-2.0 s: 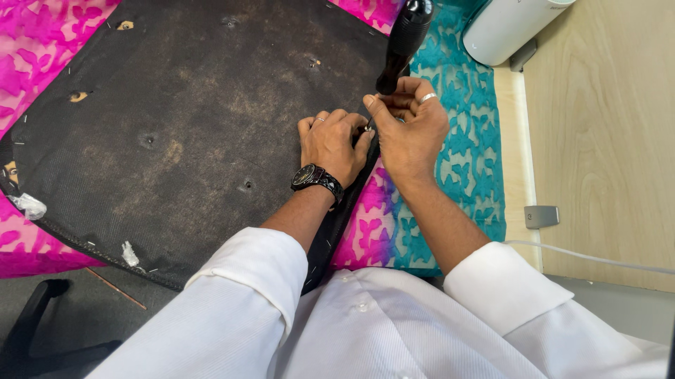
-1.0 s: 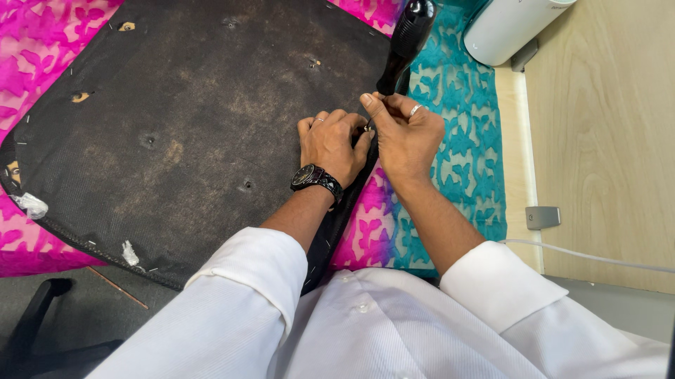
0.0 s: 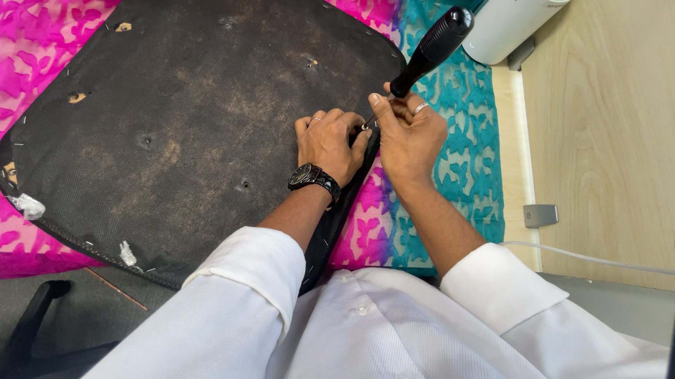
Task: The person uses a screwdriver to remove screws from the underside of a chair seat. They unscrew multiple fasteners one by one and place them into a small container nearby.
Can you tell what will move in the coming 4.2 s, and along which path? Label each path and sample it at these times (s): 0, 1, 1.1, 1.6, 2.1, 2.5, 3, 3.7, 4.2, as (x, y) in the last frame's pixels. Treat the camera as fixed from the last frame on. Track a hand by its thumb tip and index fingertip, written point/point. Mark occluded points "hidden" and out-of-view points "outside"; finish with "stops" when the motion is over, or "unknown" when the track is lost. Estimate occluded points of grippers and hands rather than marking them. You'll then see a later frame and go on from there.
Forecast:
black-handled screwdriver: (416, 69) (423, 72) (424, 70) (420, 58) (412, 49) (407, 59) (412, 73) stops
right hand: (375, 93)/(385, 89) (383, 74)/(401, 66) (389, 68)/(394, 69) (395, 64)/(418, 43) (398, 64)/(467, 12) (391, 41)/(442, 4) (422, 45)/(450, 12) (447, 47)/(465, 10) (447, 26)/outside

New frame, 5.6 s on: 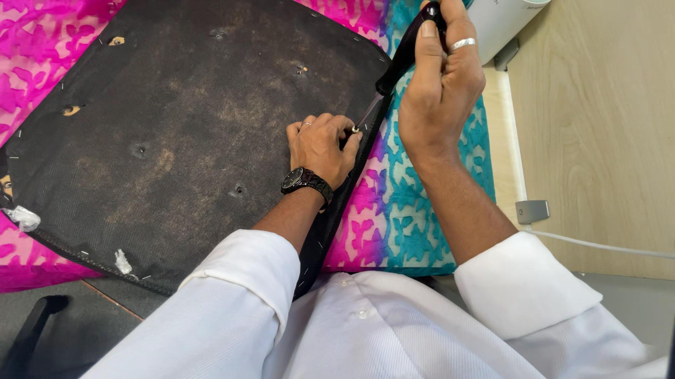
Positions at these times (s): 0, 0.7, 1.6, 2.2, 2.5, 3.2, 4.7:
black-handled screwdriver: (398, 67) (393, 68) (384, 71) (393, 65) (386, 67) (375, 78) (379, 82)
left hand: (358, 136)/(352, 133) (358, 136)/(352, 133) (358, 138)/(352, 133) (357, 137)/(352, 133) (357, 136)/(354, 132) (340, 159)/(358, 125) (344, 163)/(358, 125)
right hand: (424, 22)/outside (412, 27)/outside (385, 29)/outside (406, 23)/outside (397, 28)/outside (384, 48)/(408, 9) (391, 45)/(419, 11)

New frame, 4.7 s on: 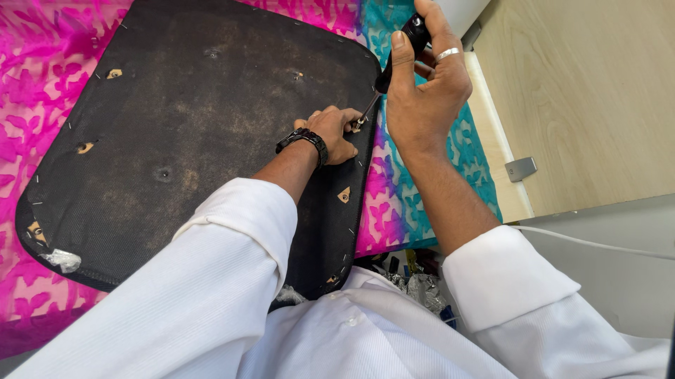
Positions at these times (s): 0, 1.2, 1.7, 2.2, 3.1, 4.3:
black-handled screwdriver: (389, 71) (388, 68) (388, 71) (378, 84) (391, 69) (391, 68)
left hand: (354, 157)/(362, 121) (363, 134)/(360, 128) (362, 156)/(359, 120) (369, 171)/(361, 109) (363, 135)/(361, 131) (365, 134)/(358, 132)
right hand: (397, 37)/(419, 6) (385, 37)/(402, 2) (388, 37)/outside (373, 52)/(387, 33) (388, 35)/outside (391, 39)/(403, 5)

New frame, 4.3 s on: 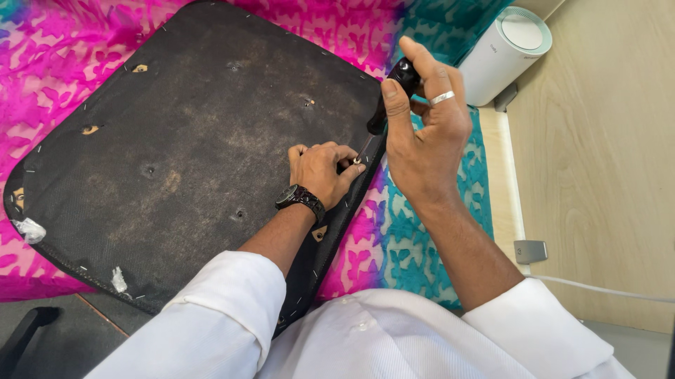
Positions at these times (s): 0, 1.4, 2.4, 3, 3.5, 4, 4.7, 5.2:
black-handled screwdriver: (383, 112) (361, 106) (361, 108) (369, 107) (380, 107) (380, 111) (378, 111) (391, 105)
right hand: (386, 81)/(403, 47) (356, 89)/(360, 50) (342, 85)/(352, 52) (363, 83)/(371, 57) (395, 78)/(400, 48) (384, 89)/(401, 55) (374, 85)/(396, 53) (404, 77)/(418, 43)

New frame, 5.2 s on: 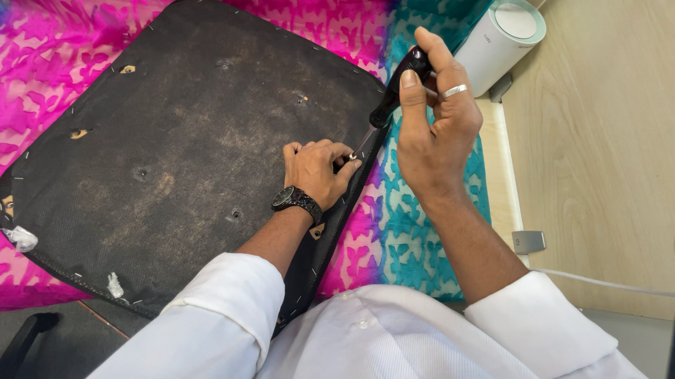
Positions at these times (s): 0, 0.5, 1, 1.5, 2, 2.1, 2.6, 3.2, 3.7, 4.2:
black-handled screwdriver: (389, 102) (390, 104) (396, 104) (387, 111) (383, 109) (387, 109) (382, 113) (384, 110) (441, 118) (362, 217)
silver screw: (352, 157) (351, 156) (352, 157) (351, 157) (350, 157) (352, 157) (351, 158) (352, 159) (340, 143) (319, 137)
left hand: (357, 163)/(351, 161) (358, 163)/(350, 162) (358, 164)/(349, 162) (358, 164)/(349, 161) (358, 165)/(349, 162) (358, 166)/(349, 164) (358, 165)/(350, 163) (357, 166)/(352, 163) (347, 147)/(340, 149) (326, 143)/(314, 140)
right hand: (403, 74)/(417, 40) (397, 89)/(423, 44) (407, 85)/(434, 43) (392, 94)/(418, 51) (395, 89)/(414, 50) (398, 85)/(414, 50) (382, 88)/(406, 57) (385, 93)/(414, 51) (471, 75)/(502, 36) (316, 182)/(326, 175)

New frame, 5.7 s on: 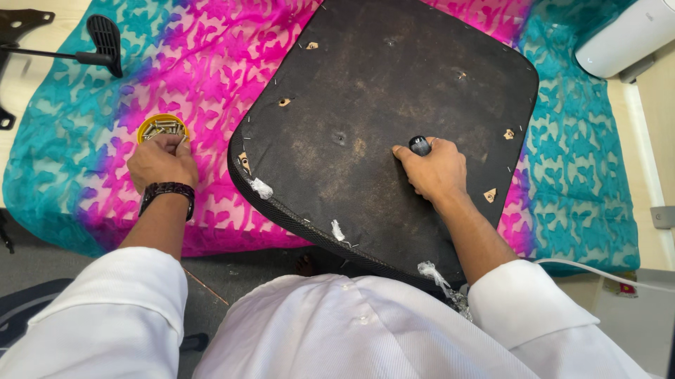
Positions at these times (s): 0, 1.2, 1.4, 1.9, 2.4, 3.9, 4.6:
black-handled screwdriver: (420, 147) (417, 148) (416, 148) (437, 200) (531, 206) (511, 302) (497, 292)
black chair seat: (388, 126) (388, 126) (388, 126) (382, 128) (376, 140) (407, 150) (399, 144)
left hand: (183, 144)/(177, 140) (159, 127)/(154, 121) (243, 116)/(238, 106) (404, 168)/(393, 131) (470, 211)/(460, 168) (438, 241)/(435, 217) (328, 188)/(272, 164)
right hand: (397, 149)/(408, 160) (395, 148)/(407, 159) (396, 152)/(412, 157) (422, 180)/(424, 162) (517, 168)/(524, 169) (478, 249)/(487, 260) (473, 244)/(485, 255)

